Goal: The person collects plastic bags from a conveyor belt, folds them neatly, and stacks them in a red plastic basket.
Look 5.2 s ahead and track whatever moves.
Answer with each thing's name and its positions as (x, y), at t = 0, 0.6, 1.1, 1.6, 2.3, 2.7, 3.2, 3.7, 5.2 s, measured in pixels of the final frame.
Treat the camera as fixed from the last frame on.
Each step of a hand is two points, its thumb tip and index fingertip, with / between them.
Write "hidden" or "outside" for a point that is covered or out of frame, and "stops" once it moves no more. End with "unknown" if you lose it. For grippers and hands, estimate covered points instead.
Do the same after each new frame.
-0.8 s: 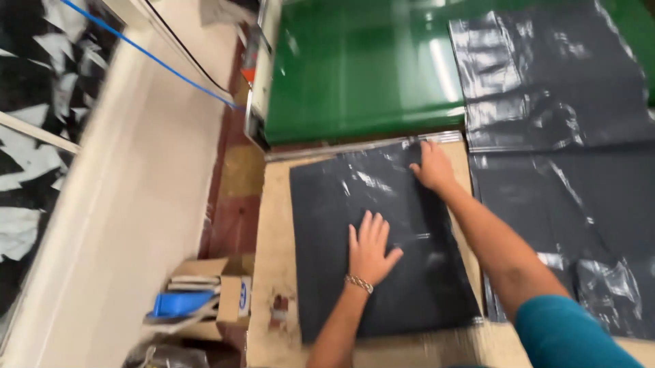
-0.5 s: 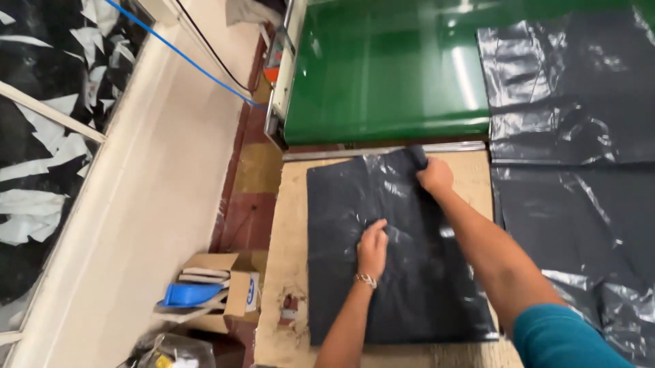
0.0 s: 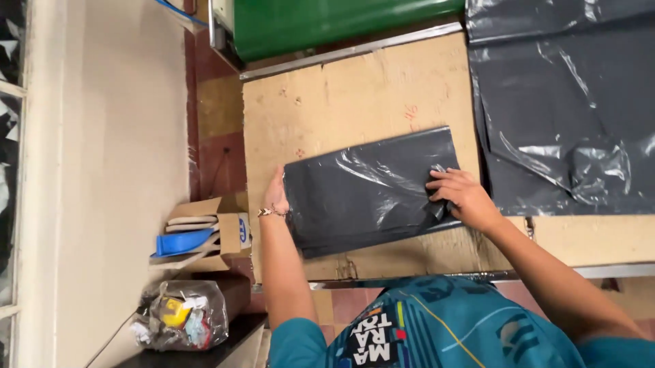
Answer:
black plastic bag: (370, 191) (377, 198) (373, 208) (379, 209) (347, 229) stops
black plastic bag: (568, 87) (568, 87) (568, 87) (568, 87) (536, 66) (534, 63) (561, 59) (604, 73) (519, 159)
left hand: (277, 166)/(294, 165) (370, 208)/(348, 180) (349, 276)/(337, 275) (326, 214)/(315, 207) (507, 154)/(489, 151) (485, 145)/(477, 153) (525, 191)/(501, 152) (501, 227)/(496, 213) (463, 135)/(443, 121)
right hand: (444, 199)/(434, 199) (372, 197)/(378, 159) (361, 273)/(352, 251) (421, 236)/(413, 230) (640, 120)/outside (647, 119)/outside outside outside (590, 59)/(608, 7)

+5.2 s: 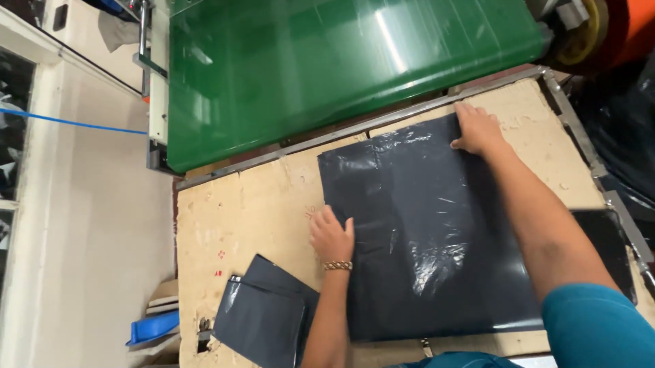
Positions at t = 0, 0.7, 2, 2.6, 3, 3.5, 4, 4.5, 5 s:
black plastic bag: (259, 322) (259, 322) (259, 322) (259, 322) (270, 316) (279, 306) (266, 315) (272, 306) (285, 332)
black plastic bag: (430, 230) (420, 278) (487, 277) (534, 315) (447, 296) (407, 337) (238, 325) (246, 320) (282, 348)
folded black plastic bag: (283, 287) (283, 287) (283, 287) (283, 287) (290, 290) (300, 294) (283, 305) (284, 298) (288, 318)
left hand: (354, 223)/(333, 213) (323, 229)/(344, 228) (442, 243)/(430, 242) (464, 312)/(462, 302) (223, 302)/(215, 300) (238, 287)/(234, 288) (214, 309)/(213, 299) (251, 307)/(228, 287) (270, 295)/(263, 281)
right hand: (454, 146)/(456, 103) (512, 296)/(502, 297) (514, 315)/(500, 312) (561, 300)/(565, 288) (485, 292)/(493, 282) (433, 330)/(438, 328) (280, 320)/(284, 312) outside/(248, 354) (286, 361)/(301, 303)

